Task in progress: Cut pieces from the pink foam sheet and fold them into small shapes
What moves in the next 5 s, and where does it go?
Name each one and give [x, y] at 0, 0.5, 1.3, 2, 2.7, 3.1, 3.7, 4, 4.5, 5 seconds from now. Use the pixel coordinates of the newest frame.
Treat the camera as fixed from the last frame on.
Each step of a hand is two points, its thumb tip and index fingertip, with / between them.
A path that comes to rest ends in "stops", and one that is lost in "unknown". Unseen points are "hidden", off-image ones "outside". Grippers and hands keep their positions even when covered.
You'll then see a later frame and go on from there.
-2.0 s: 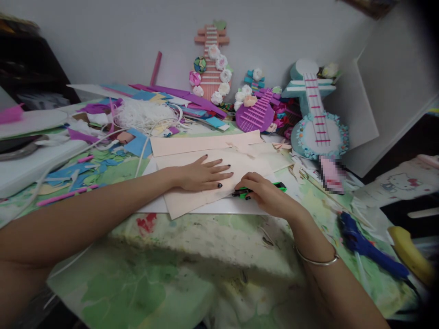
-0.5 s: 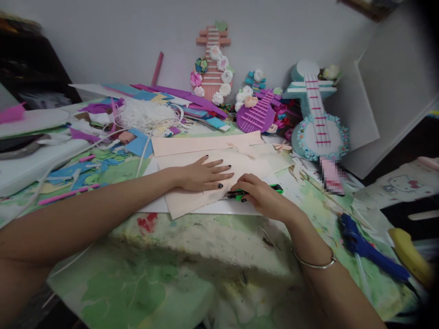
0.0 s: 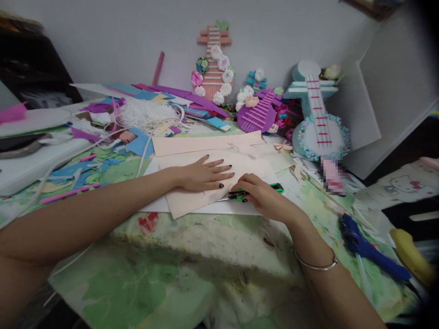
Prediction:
green utility knife: [256, 191] [256, 191] [252, 194] [248, 193] [247, 193] [247, 193] [249, 197] [247, 198] [244, 197] [243, 198]
right hand: [251, 196]/[231, 193] [252, 197]/[231, 194] [248, 198]/[227, 196] [246, 197]/[225, 196] [243, 198]/[225, 197] [244, 197]/[226, 195] [243, 200]/[225, 197] [242, 201]/[223, 198] [238, 202]/[221, 199] [238, 202]/[221, 199]

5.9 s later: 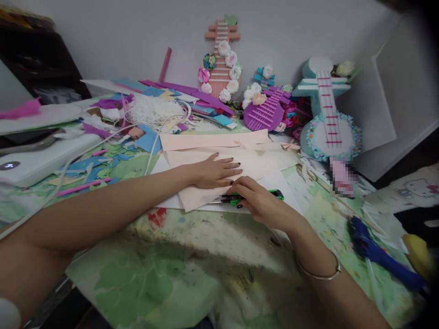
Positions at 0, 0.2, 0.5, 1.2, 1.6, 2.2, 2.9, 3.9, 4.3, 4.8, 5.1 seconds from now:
green utility knife: [251, 197] [250, 197] [247, 198] [247, 199] [247, 199] [245, 197] [242, 195] [243, 199] stops
right hand: [245, 202]/[226, 198] [244, 202]/[226, 197] [242, 204]/[220, 196] [240, 204]/[220, 196] [239, 203]/[219, 196] [238, 203]/[218, 196] [235, 197]/[214, 194] [234, 201]/[214, 198] [229, 203]/[209, 200] [233, 204]/[212, 201] [232, 202]/[212, 200]

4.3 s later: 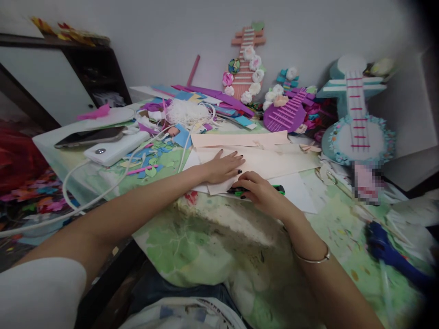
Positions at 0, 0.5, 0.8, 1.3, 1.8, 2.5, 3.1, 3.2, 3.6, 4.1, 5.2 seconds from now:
left hand: [240, 171]/[247, 163] [233, 174]/[244, 168] [207, 170]/[214, 165] [217, 177]/[224, 159] [221, 188]/[232, 176] [222, 181]/[234, 176] [222, 179]/[233, 176] unknown

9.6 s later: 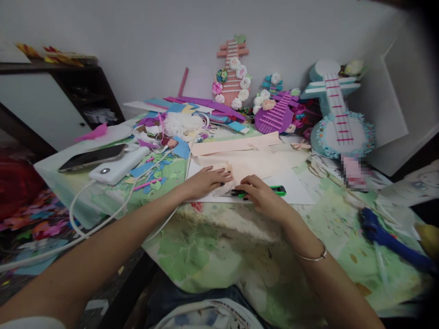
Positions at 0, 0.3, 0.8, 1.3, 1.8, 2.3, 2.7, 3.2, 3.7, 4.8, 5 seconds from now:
green utility knife: [257, 192] [255, 192] [258, 192] [255, 193] [256, 193] [255, 196] [254, 198] [252, 196] [252, 193] [288, 186] [326, 198]
left hand: [223, 182]/[234, 179] [224, 182]/[235, 179] [224, 182]/[234, 179] [223, 182]/[234, 179] [223, 182]/[234, 179] [223, 182]/[234, 179] [223, 181]/[234, 179] [223, 181]/[234, 179] [223, 181]/[234, 179] [222, 183]/[231, 177] [218, 170]/[221, 168]
right hand: [252, 195]/[233, 190] [247, 194]/[231, 189] [251, 194]/[233, 190] [247, 194]/[230, 190] [251, 195]/[232, 190] [251, 198]/[231, 194] [252, 201]/[232, 194] [254, 197]/[245, 193] [251, 194]/[238, 188] [291, 195]/[285, 184] [319, 198]/[319, 190]

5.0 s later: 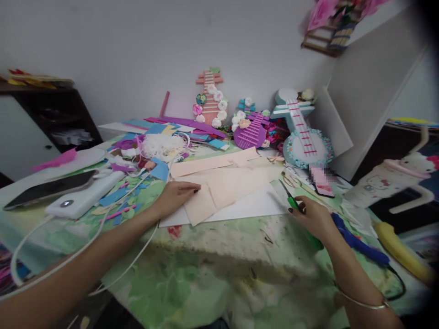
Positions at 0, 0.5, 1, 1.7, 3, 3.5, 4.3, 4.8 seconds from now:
green utility knife: [296, 208] [306, 219] [295, 185] stops
large pink foam sheet: [223, 186] [223, 186] [223, 186] [223, 186] [223, 186] [221, 181] [223, 154] [226, 143]
long pink foam strip: [214, 162] [214, 162] [214, 162] [214, 162] [214, 162] [230, 155] [233, 140] [222, 126]
stack of pink foam squares: [222, 193] [222, 193] [225, 193] [250, 152] [246, 162] [249, 161] [255, 157] [249, 174]
small pink foam square: hidden [200, 198] [196, 191] [215, 179] hidden hidden hidden hidden
left hand: [196, 190]/[200, 188] [196, 194]/[194, 187] [197, 189]/[192, 187] [219, 175]/[214, 179] [240, 155]/[237, 156] [228, 156]/[224, 152] [226, 136]/[225, 133] [228, 123]/[229, 126]
right hand: [293, 208]/[292, 200] [297, 206]/[296, 199] [222, 187]/[218, 180] [249, 152]/[247, 153] [243, 158]/[244, 158] unknown

